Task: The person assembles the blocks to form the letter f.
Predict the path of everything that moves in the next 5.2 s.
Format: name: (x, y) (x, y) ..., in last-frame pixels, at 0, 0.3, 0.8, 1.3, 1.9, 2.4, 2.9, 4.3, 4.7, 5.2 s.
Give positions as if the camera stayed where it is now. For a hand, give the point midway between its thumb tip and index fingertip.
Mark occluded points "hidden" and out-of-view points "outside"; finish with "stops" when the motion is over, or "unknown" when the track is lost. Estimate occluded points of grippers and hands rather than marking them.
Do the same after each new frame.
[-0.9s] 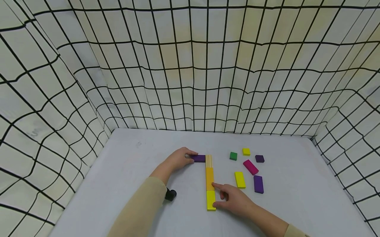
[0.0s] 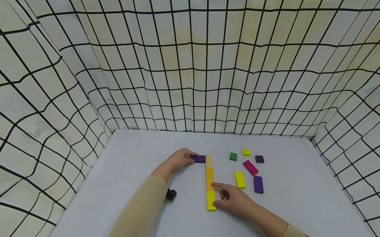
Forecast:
yellow rectangular block: (240, 180) (240, 180) (240, 180) (240, 180) (240, 180) (234, 176) (228, 173) (219, 158) stops
right hand: (204, 193) (205, 193) (211, 189) (229, 175) (229, 182) (226, 178) (222, 175) (212, 158) stops

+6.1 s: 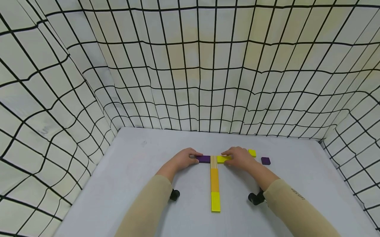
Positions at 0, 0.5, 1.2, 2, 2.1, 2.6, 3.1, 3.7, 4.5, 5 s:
purple rectangular block: hidden hidden (265, 187) (265, 187) (265, 187) (265, 187) (264, 187) (267, 187) (261, 176) (247, 163)
right hand: (215, 158) (217, 159) (220, 157) (248, 163) (251, 164) (256, 178) (255, 184) (257, 185) (252, 169) (239, 156)

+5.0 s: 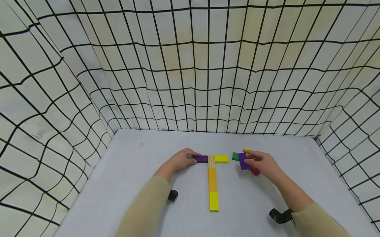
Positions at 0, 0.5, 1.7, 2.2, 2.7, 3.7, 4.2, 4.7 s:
purple rectangular block: (243, 161) (223, 150) (214, 147) (215, 148) (214, 148) (211, 149) stops
right hand: (236, 155) (216, 145) (208, 143) (208, 145) (207, 147) (204, 148) stops

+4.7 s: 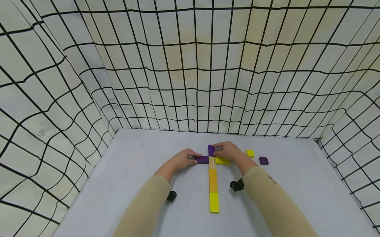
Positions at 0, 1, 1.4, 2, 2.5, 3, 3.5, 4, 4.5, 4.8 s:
magenta rectangular block: (255, 168) (255, 168) (255, 168) (255, 168) (255, 168) (255, 169) (253, 168) (252, 168) (253, 166) (249, 155)
right hand: (205, 149) (209, 143) (219, 144) (237, 153) (244, 163) (245, 167) (243, 167) (242, 166) (243, 160) (240, 150)

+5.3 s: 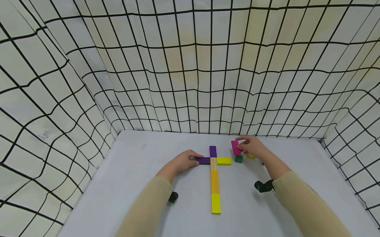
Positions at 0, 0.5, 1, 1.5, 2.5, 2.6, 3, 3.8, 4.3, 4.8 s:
magenta rectangular block: (236, 147) (227, 148) (227, 148) (227, 148) (221, 141) (220, 141) (216, 140) stops
right hand: (228, 143) (220, 143) (220, 144) (220, 147) (215, 140) (214, 140) (210, 139) stops

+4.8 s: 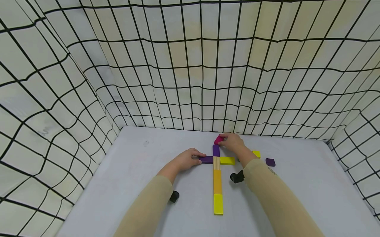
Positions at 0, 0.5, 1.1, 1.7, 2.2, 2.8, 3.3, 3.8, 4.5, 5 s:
right hand: (212, 138) (212, 138) (212, 139) (213, 138) (221, 138) (237, 144) (236, 151) (235, 157) (234, 155) (232, 152)

